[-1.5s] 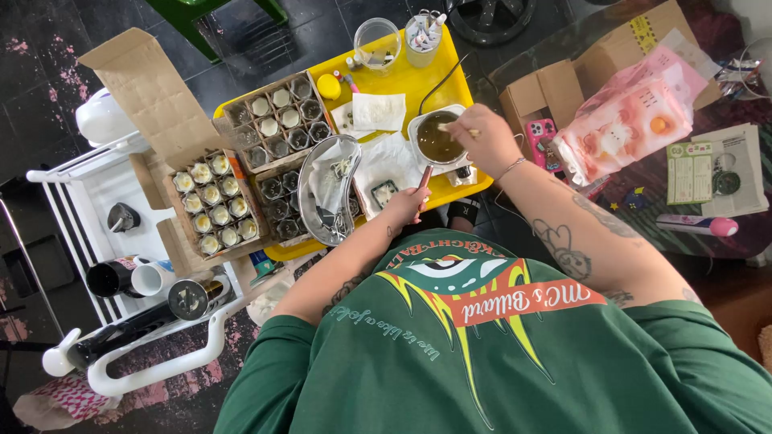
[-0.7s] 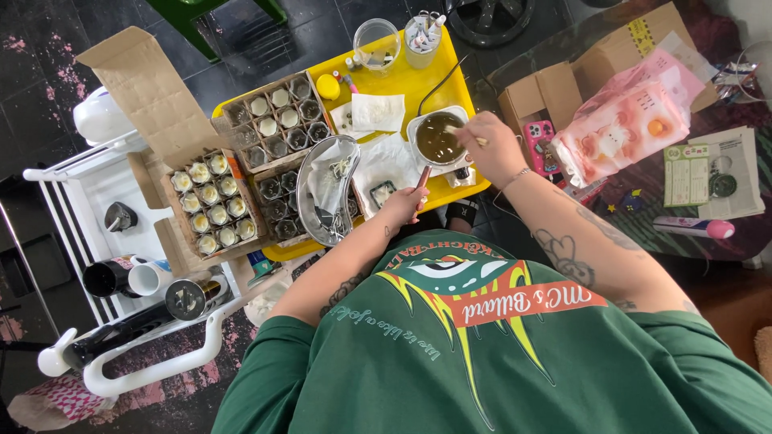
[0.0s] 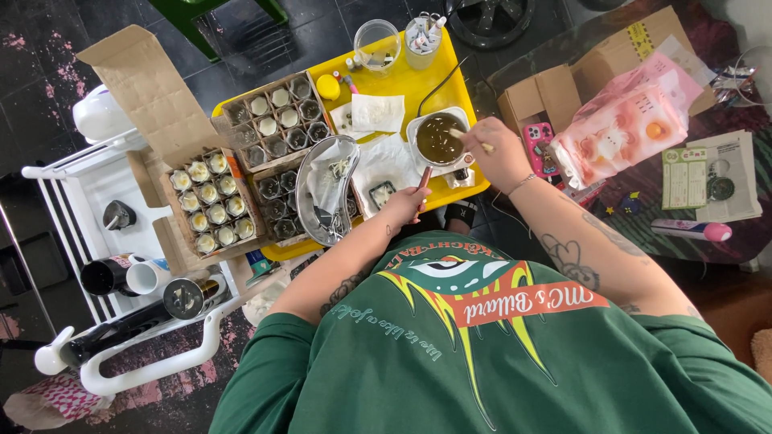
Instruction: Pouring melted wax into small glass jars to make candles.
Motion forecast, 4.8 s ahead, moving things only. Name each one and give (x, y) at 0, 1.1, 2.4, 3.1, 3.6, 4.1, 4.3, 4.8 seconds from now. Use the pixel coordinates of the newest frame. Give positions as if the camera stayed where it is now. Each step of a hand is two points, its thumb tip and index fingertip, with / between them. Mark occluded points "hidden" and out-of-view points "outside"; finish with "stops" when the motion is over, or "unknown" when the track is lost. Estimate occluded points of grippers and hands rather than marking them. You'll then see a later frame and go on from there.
pair of wooden chopsticks: (470, 140) (491, 167) (493, 167) (510, 167) (504, 168) (508, 171) (488, 184) (517, 179)
right hand: (466, 142)/(466, 146) (501, 174)/(503, 181) (500, 175)/(499, 180) (533, 155)/(524, 171) (525, 158)/(520, 177) (521, 183)/(518, 178) (503, 218)/(486, 208) (523, 196)/(522, 193)

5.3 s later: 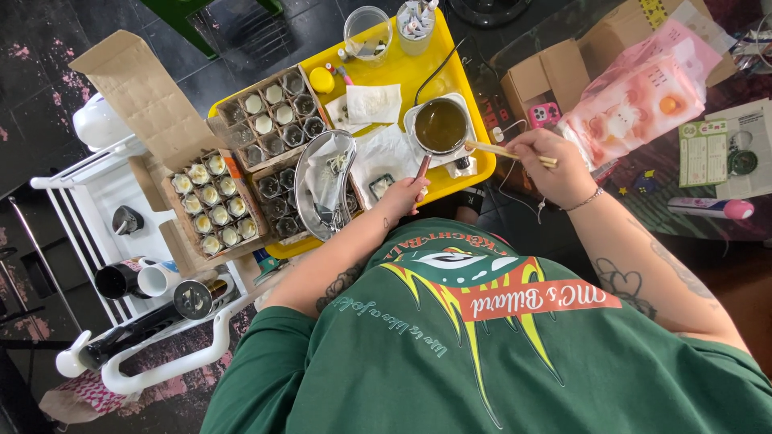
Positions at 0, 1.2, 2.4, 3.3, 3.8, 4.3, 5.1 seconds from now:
pair of wooden chopsticks: (511, 153) (479, 174) (463, 178) (467, 158) (487, 82) (471, 61) (489, 114)
right hand: (519, 149)/(513, 147) (485, 185)/(479, 179) (470, 207)/(474, 200) (469, 161)/(474, 169) (504, 41)/(505, 64) (493, 4)/(494, 26) (538, 79)/(525, 100)

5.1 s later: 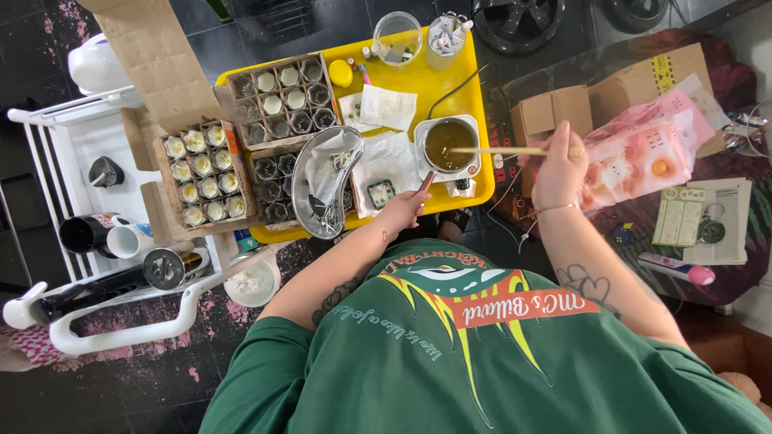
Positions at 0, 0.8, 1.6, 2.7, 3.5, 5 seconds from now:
pair of wooden chopsticks: (515, 151) (390, 109) (471, 133) (491, 150) (491, 166) (489, 166)
right hand: (569, 128)/(552, 145) (378, 111)/(390, 113) (478, 119)/(479, 128) (492, 144)/(492, 155) (507, 155)/(501, 169) (496, 159)/(488, 164)

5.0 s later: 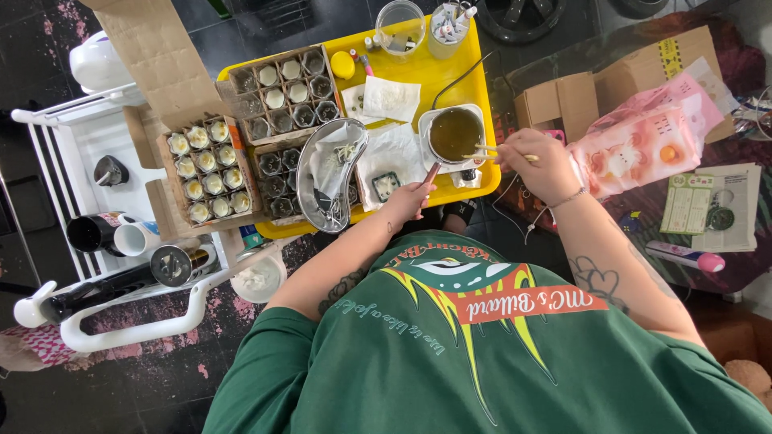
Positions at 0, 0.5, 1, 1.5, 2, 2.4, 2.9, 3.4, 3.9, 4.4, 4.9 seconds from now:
pair of wooden chopsticks: (499, 154) (482, 145) (501, 155) (524, 147) (491, 156) (486, 156) (480, 165) (473, 165) (472, 156) (493, 153) (475, 152)
right hand: (507, 146)/(499, 152) (487, 142)/(478, 156) (537, 132)/(517, 148) (576, 127)/(554, 143) (491, 159)/(489, 161) (486, 158)/(482, 161) (482, 172)/(481, 178) (470, 172)/(472, 178) (476, 158)/(473, 165) (511, 149)/(503, 163) (471, 157)/(470, 164)

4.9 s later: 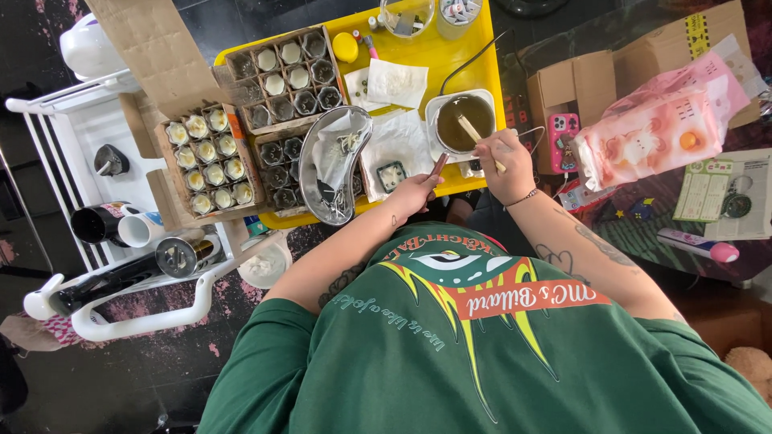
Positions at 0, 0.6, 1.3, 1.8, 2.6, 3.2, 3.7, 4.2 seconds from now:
pair of wooden chopsticks: (481, 142) (481, 149) (495, 160) (487, 140) (529, 139) (534, 142) (536, 136) (512, 124)
right hand: (477, 147)/(476, 155) (495, 151)/(487, 166) (495, 161)/(492, 167) (491, 136)/(483, 151) (586, 137)/(568, 149) (586, 138)/(570, 148) (595, 134)/(577, 145) (576, 115)/(558, 128)

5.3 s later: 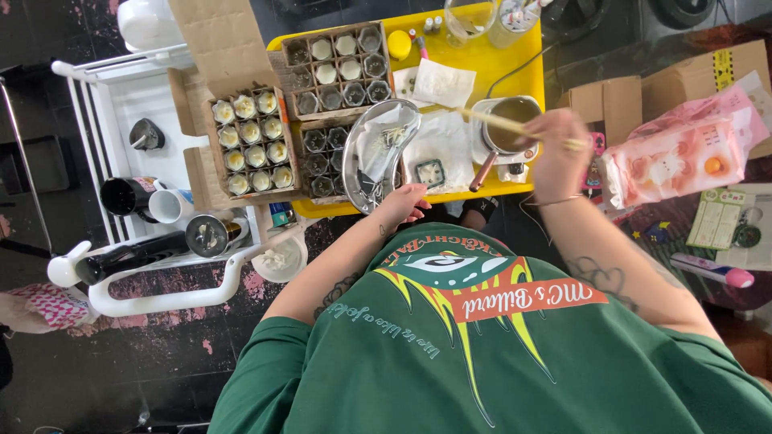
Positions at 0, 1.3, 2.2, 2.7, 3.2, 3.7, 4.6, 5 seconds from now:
pair of wooden chopsticks: (521, 128) (516, 137) (524, 139) (539, 136) (540, 144) (521, 140) (526, 148) (529, 142)
left hand: (424, 188)/(428, 190) (463, 183)/(469, 179) stops
right hand: (561, 115)/(537, 130) (516, 135)/(514, 145) (536, 137)/(529, 153) (563, 129)/(550, 149) (539, 143)/(539, 149) (521, 141)/(519, 149) (542, 147)/(535, 165) (531, 141)/(526, 149)

